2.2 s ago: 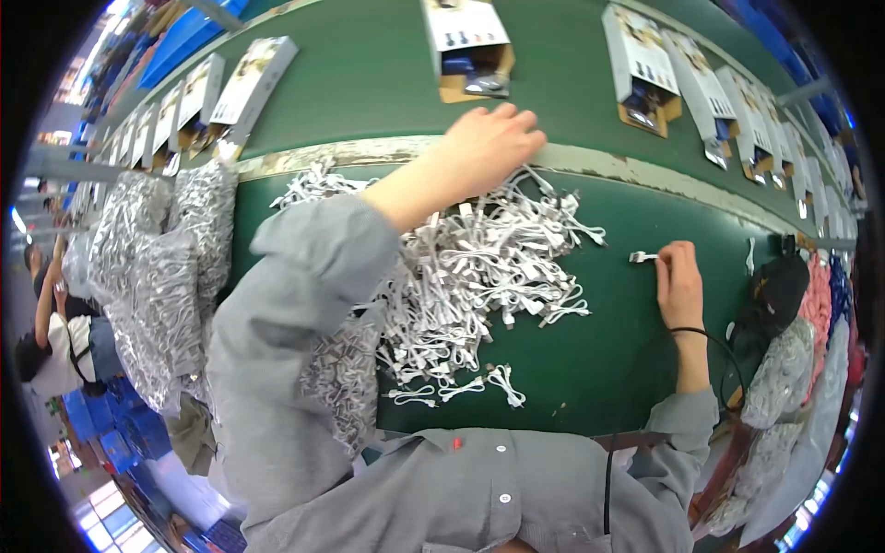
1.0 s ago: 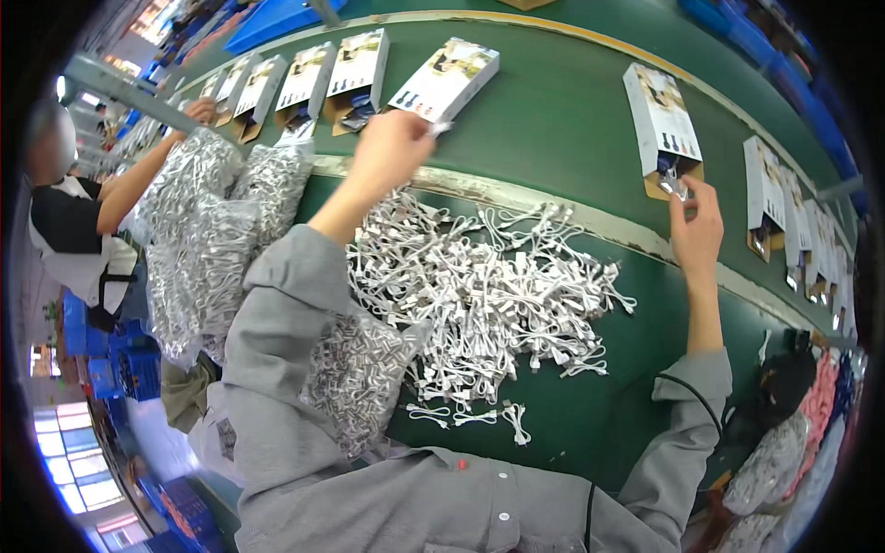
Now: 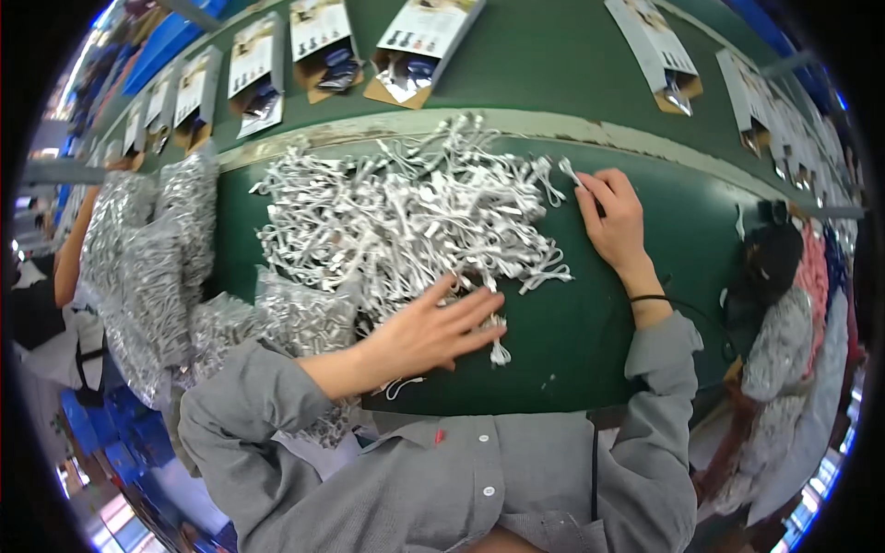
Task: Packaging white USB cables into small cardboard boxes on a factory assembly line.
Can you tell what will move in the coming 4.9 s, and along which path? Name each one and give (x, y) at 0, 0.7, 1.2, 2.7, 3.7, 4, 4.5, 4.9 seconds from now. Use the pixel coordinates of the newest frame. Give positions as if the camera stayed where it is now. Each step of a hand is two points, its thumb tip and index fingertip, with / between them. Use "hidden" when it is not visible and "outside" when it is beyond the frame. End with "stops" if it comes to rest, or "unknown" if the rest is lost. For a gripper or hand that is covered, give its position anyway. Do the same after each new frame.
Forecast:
white USB cable: (571, 173) (531, 79) (459, 53) hidden hidden hidden hidden hidden
bunch of white USB cables: hidden hidden (532, 169) (395, 107) (459, 132) (445, 101) (458, 96) (470, 100)
white USB cable: hidden hidden hidden (493, 145) (564, 84) (555, 78) hidden hidden
white USB cable: hidden hidden hidden hidden hidden (534, 132) (545, 133) (546, 42)
left hand: (448, 366)/(500, 328) (536, 244)/(534, 180) (526, 207)/(530, 198) (423, 104)/(416, 90) (466, 140)/(462, 128) (478, 110)/(466, 113) (494, 93)/(483, 91) (483, 91)/(479, 86)
right hand: (582, 191)/(584, 181) (541, 100)/(547, 97) (465, 55)/(475, 49) (498, 145)/(487, 129) (572, 100)/(572, 97) (566, 77)/(569, 73) (565, 146)/(564, 131) (556, 54)/(566, 49)

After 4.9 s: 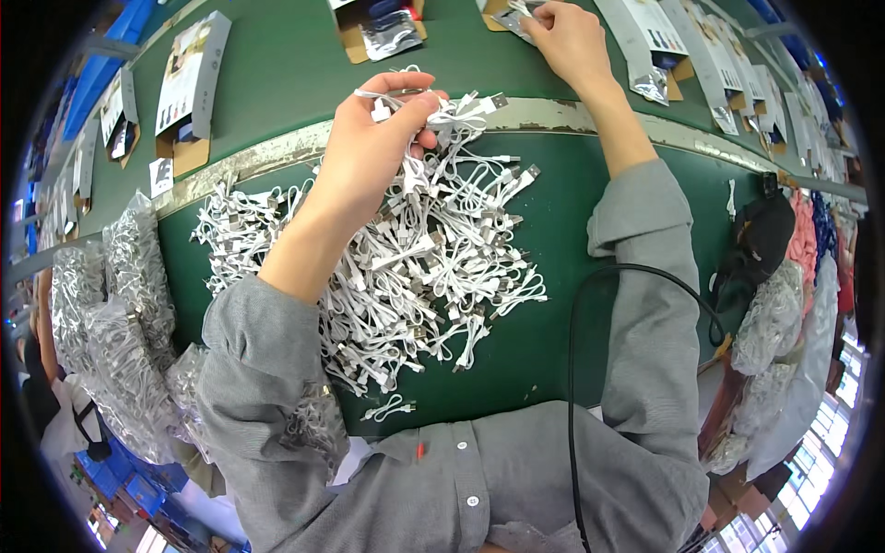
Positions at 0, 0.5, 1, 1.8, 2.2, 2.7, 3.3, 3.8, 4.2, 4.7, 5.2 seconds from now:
bunch of white USB cables: (419, 108) (411, 103) (372, 96) (423, 143) (284, 106) (401, 58) (555, 102) (642, 87) (616, 90) (550, 85) (431, 148)
white USB cable: hidden (468, 99) (510, 106) (617, 93) (619, 68) (541, 55) hidden hidden hidden hidden hidden
white USB cable: hidden hidden (466, 95) (474, 104) (474, 104) (474, 104) (671, 107) (761, 167) (728, 129) (696, 39) (679, 29)
small silver foil packet: (162, 176) (162, 176) (162, 176) (162, 176) (162, 176) (434, 80) (623, 103) hidden hidden hidden hidden
left hand: (436, 96)/(431, 83) (419, 90)/(415, 77) (405, 79)/(401, 67) (460, 162)/(456, 149) (302, 112)/(304, 112) (407, 83)/(394, 62) (576, 97)/(556, 95) (646, 92)/(644, 93) (642, 76)/(625, 84) (605, 107)/(542, 71) (510, 157)/(491, 173)
right hand: (533, 24)/(546, 18) (471, 116)/(468, 68) (511, 115)/(493, 111) (631, 99)/(638, 88) (627, 90)/(630, 88) (568, 68)/(568, 65) (663, 118)/(666, 111) (733, 178)/(731, 170) (706, 126)/(704, 126) (665, 47)/(661, 41) (660, 28)/(658, 21)

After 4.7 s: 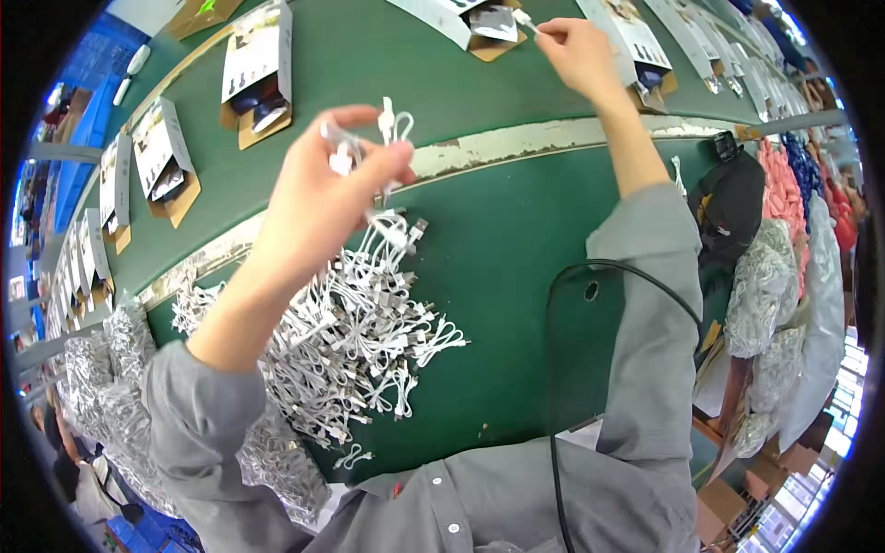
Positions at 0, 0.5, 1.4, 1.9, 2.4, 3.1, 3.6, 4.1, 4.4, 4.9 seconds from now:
bunch of white USB cables: (368, 145) (294, 226) (277, 226) (269, 216) (282, 204) (311, 208) hidden hidden hidden hidden
white USB cable: hidden hidden hidden (319, 247) (437, 36) hidden hidden hidden hidden hidden
white USB cable: hidden hidden hidden hidden hidden (303, 177) (371, 166) (477, 46) (484, 18) hidden
left hand: (405, 147)/(375, 130) (340, 219)/(344, 230) (275, 190)/(310, 203) (263, 180)/(304, 189) (274, 201)/(307, 182) (300, 205)/(333, 188) (367, 207)/(372, 187) (389, 125)/(391, 98) (404, 137)/(405, 127) (387, 151)/(404, 130)
right hand: (543, 38)/(543, 33) (545, 19)/(544, 12) (466, 45)/(481, 47) (327, 241)/(347, 243) (442, 47)/(462, 49) (548, 22)/(553, 20) (597, 27)/(600, 13) (487, 63)/(500, 67) (476, 20)/(490, 28) (433, 233)/(422, 210)

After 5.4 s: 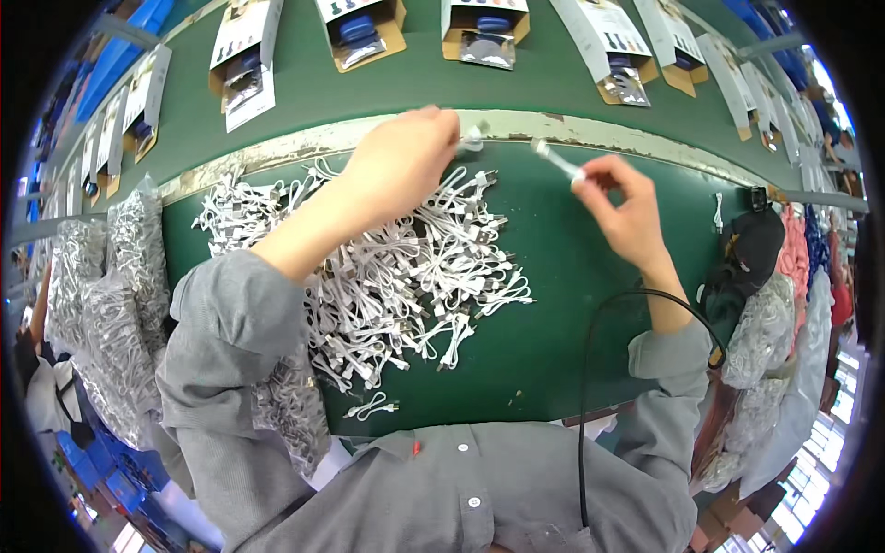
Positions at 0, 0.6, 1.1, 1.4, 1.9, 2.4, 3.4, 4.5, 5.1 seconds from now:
white USB cable: (559, 160) (544, 44) hidden hidden hidden hidden hidden hidden hidden
white USB cable: hidden hidden (486, 192) (501, 77) (469, 29) (469, 29) hidden hidden hidden
white USB cable: hidden hidden hidden (414, 153) (253, 77) hidden hidden hidden hidden
bunch of white USB cables: hidden hidden hidden hidden hidden hidden (405, 170) (369, 116) (399, 119)
white USB cable: hidden hidden hidden hidden hidden hidden (463, 184) (482, 55) (592, 120)
left hand: (450, 144)/(443, 138) (475, 8)/(452, 12) (414, 201)/(431, 186) (405, 157)/(414, 147) (235, 97)/(234, 94) (323, 58)/(317, 59) (395, 179)/(383, 160) (367, 110)/(374, 119) (398, 116)/(404, 113)
right hand: (579, 185)/(582, 179) (550, 45)/(556, 46) (509, 198)/(511, 185) (516, 114)/(525, 125) (478, 97)/(499, 109) (476, 181)/(492, 182) (468, 178)/(471, 172) (511, 68)/(504, 60) (607, 111)/(602, 108)

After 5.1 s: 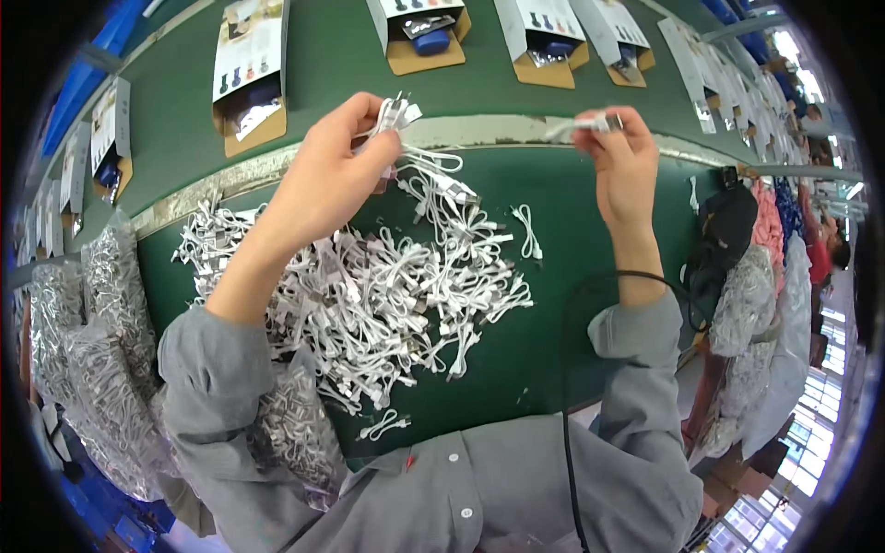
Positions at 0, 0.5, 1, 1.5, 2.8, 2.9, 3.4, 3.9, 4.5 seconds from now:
bunch of white USB cables: (396, 131) (453, 134) (430, 113) (463, 119) (425, 161) (414, 160) (408, 138) (378, 138) (367, 125)
white USB cable: (584, 126) (591, 66) hidden hidden hidden hidden hidden hidden hidden
white USB cable: (527, 231) (527, 231) (549, 210) (594, 52) hidden hidden hidden hidden hidden
white USB cable: hidden hidden hidden hidden hidden (443, 136) (470, 124) (533, 57) hidden
left hand: (396, 129)/(400, 125) (461, 126)/(456, 130) (437, 105)/(433, 110) (473, 107)/(465, 114) (438, 166)/(435, 151) (436, 159)/(425, 143) (389, 138)/(399, 137) (365, 133)/(383, 130) (361, 132)/(365, 118)
right hand: (598, 117)/(592, 114) (602, 65)/(590, 50) (551, 233)/(562, 233) (585, 44)/(591, 53) (518, 89)/(514, 47) (456, 154)/(437, 115) (504, 117)/(500, 115) (537, 58)/(546, 64) (464, 126)/(461, 115)

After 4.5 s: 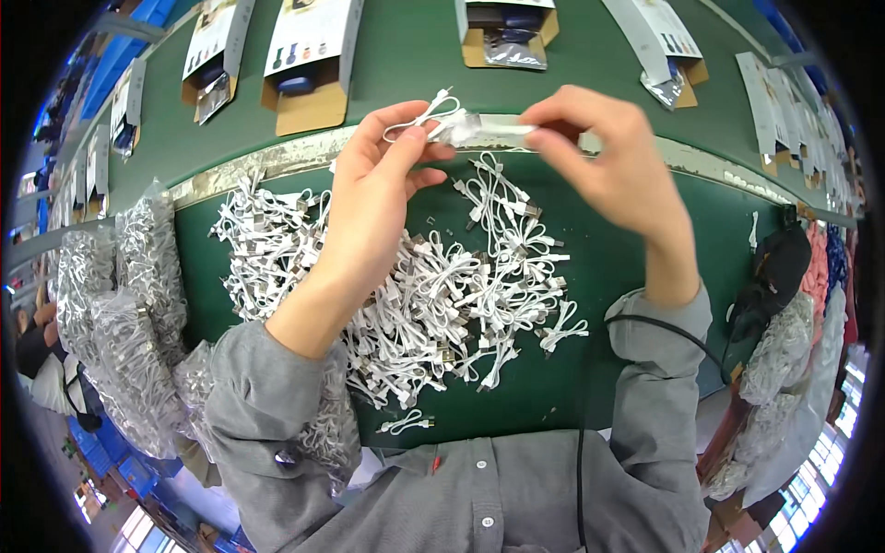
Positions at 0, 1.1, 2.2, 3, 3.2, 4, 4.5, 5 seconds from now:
bunch of white USB cables: (429, 119) (307, 42) hidden hidden hidden hidden hidden hidden
white USB cable: (491, 130) (524, 68) hidden hidden hidden hidden hidden hidden
bunch of white USB cables: hidden hidden hidden (479, 195) (477, 174) (454, 98) (475, 131) (468, 127)
white USB cable: hidden hidden hidden hidden (530, 217) (561, 22) hidden hidden
left hand: (421, 127)/(426, 109) (303, 47)/(301, 33) (512, 36)/(495, 15) (468, 211)/(472, 190) (464, 180)/(459, 162) (448, 110)/(448, 114) (474, 132)/(464, 129) (463, 124)/(450, 113)
right hand: (536, 135)/(533, 122) (529, 87)/(531, 74) (660, 100)/(662, 94) (529, 222)/(535, 211) (550, 219)/(552, 209) (580, 38)/(580, 42) (522, 116)/(492, 81) (551, 124)/(544, 116)

